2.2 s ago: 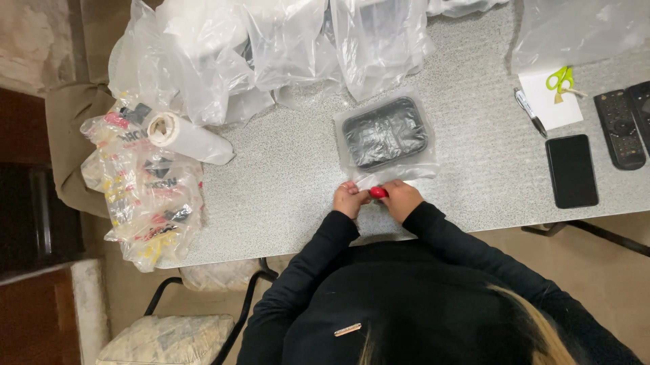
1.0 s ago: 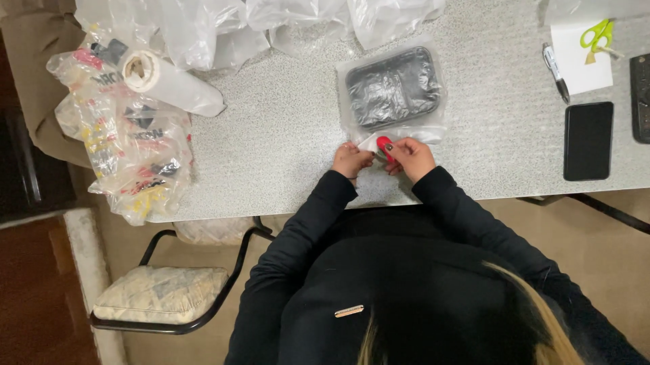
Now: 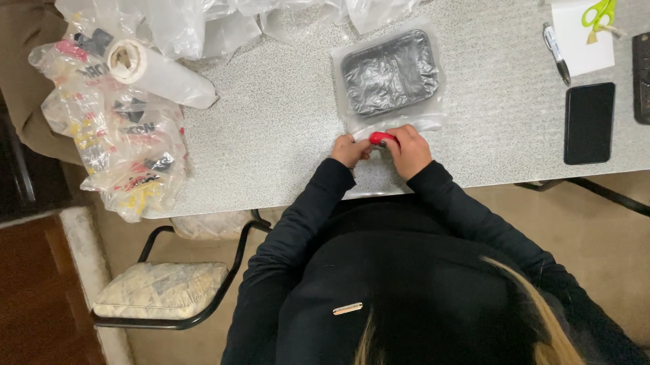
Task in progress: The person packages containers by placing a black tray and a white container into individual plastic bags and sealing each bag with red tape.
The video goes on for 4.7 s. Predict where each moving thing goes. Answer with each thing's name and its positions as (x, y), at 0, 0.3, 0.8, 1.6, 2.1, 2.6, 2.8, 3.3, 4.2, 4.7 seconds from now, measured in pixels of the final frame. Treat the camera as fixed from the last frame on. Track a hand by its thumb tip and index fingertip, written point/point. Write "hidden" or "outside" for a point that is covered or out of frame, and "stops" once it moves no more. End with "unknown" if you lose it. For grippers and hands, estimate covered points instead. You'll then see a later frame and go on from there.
left hand: (370, 141)/(370, 145) (368, 141)/(364, 145) (360, 141)/(362, 139) (365, 145)/(359, 140) (367, 149)/(360, 142) (364, 147)/(360, 135) (367, 148)/(361, 138) (368, 133)/(370, 138) (362, 129)/(369, 135) (364, 136)/(367, 134)
right hand: (387, 139)/(389, 132) (388, 140)/(390, 136) (382, 155)/(385, 148) (382, 141)/(381, 137) (376, 143)/(375, 147) (378, 140)/(379, 147) (378, 140)/(378, 146) (379, 137)/(378, 145) (381, 140)/(377, 147) (372, 148)/(384, 139)

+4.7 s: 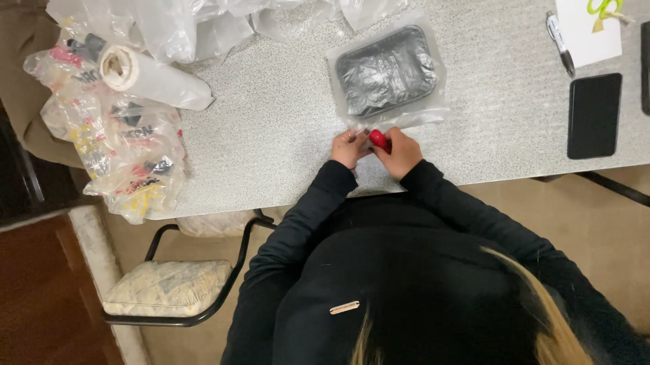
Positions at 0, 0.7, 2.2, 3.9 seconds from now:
small red stapler: (378, 139) (511, 98) (506, 118) (506, 118)
black tray in clear plastic bag: (386, 73) (385, 77) (373, 84) outside
left hand: (365, 134)/(368, 132) (361, 137)/(362, 132) (344, 110)/(328, 87) (304, 86)/(293, 50)
right hand: (373, 147)/(385, 138) (508, 108)/(522, 107) (399, 84)/(408, 73) outside

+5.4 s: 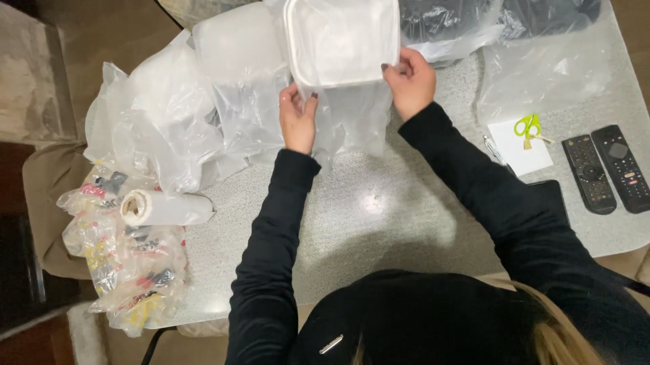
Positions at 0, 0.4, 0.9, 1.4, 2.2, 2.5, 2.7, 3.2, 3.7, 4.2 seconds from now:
white container in clear plastic bag: (342, 56) (364, 182) (362, 191) (357, 188) (357, 177) (354, 183) (353, 180) (351, 184) stops
left hand: (315, 100)/(302, 87) (339, 222)/(325, 208) (338, 224)/(327, 210) (339, 244)/(319, 221) (371, 188)/(404, 183) (369, 196)/(403, 186) (370, 196)/(402, 184) (377, 193)/(405, 182) (383, 194)/(401, 180) (316, 222)/(297, 207)
right hand: (385, 70)/(391, 51) (403, 190)/(407, 174) (395, 196)/(400, 184) (399, 233)/(410, 210) (402, 238)/(417, 217) (406, 230)/(422, 214) (411, 236)/(419, 218) (413, 237)/(411, 217) (410, 249)/(407, 229) (422, 209)/(424, 199)

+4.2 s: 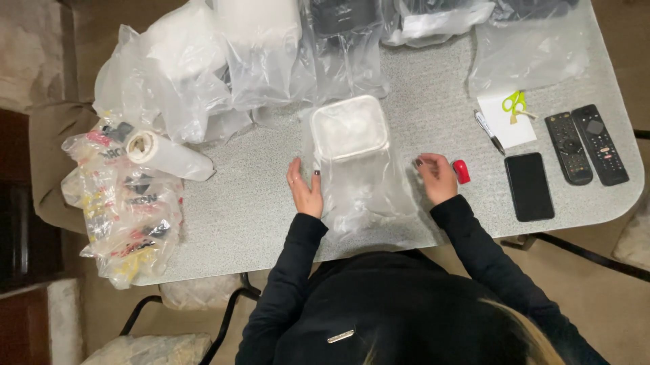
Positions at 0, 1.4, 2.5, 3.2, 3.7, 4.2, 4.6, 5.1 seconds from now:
white container in clear plastic bag: (351, 142) (357, 150) (358, 152) (360, 152) (354, 153) (348, 155) stops
left hand: (317, 174)/(299, 159) (348, 207)/(344, 197) (348, 203)/(343, 199) (352, 199)/(353, 195) (342, 204)/(345, 198) (341, 212)/(339, 208) (333, 217)/(335, 214) (332, 223)/(333, 217)
right hand: (418, 167)/(421, 158) (398, 186)/(399, 180) (392, 191)/(393, 187) (399, 185)/(401, 186) (391, 183)/(390, 184) (388, 204)/(383, 197) (388, 211)/(386, 202) (387, 213)/(385, 206)

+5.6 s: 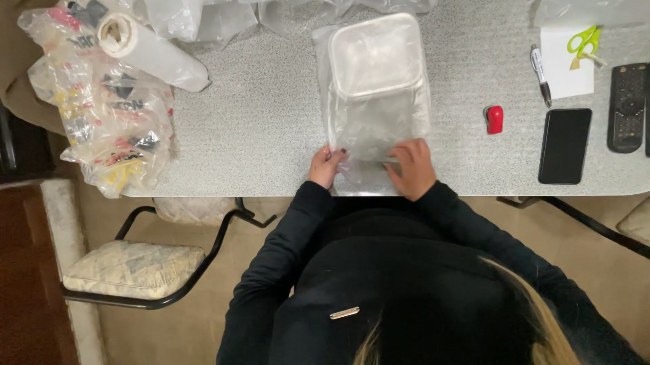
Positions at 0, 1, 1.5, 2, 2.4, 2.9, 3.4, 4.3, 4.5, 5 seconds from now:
white container in clear plastic bag: (377, 73) (378, 71) (375, 67) (390, 41) (390, 50) (389, 60) (384, 60) (386, 57) (386, 57) (383, 63)
left hand: (342, 153)/(344, 149) (340, 143)/(341, 146) (334, 105)/(319, 91) (353, 76)/(341, 53) (352, 132)/(334, 108) (354, 137)/(346, 129) (364, 142)/(352, 143) (350, 145)/(346, 137) (349, 144)/(348, 140) (347, 146)/(345, 143)
right hand: (388, 167)/(390, 154) (386, 188)/(377, 178) (427, 73)/(436, 60) (428, 64)/(437, 46) (419, 111)/(433, 97) (419, 123)/(427, 119) (411, 133)/(419, 134) (415, 150)/(420, 136) (428, 145)/(435, 144) (438, 148)/(442, 149)

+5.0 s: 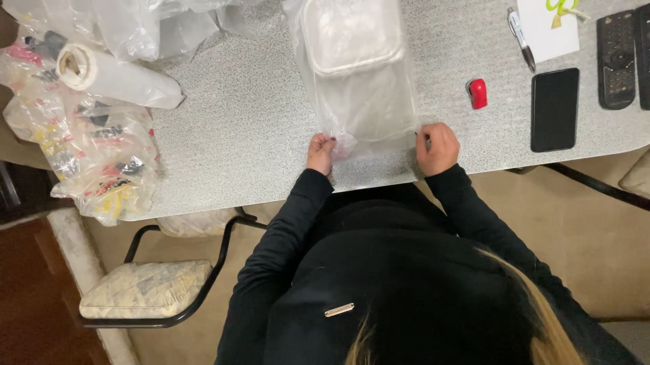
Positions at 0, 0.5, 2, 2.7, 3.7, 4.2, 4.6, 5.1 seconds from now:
white container in clear plastic bag: (355, 51) (360, 53) (367, 56) (362, 39) (362, 44) stops
left hand: (334, 140)/(332, 137) (330, 139)/(330, 135) (334, 115)/(313, 103) (315, 58)/(282, 35) (328, 155)/(332, 146) (338, 149)/(316, 118) (329, 150)/(324, 122) (330, 152)/(335, 138)
right hand: (421, 132)/(425, 133) (425, 147)/(426, 147) (362, 182)/(350, 170) (415, 36)/(420, 21) (421, 133)/(412, 115) (409, 119)/(411, 102) (408, 123)/(407, 117) (395, 128)/(397, 122)

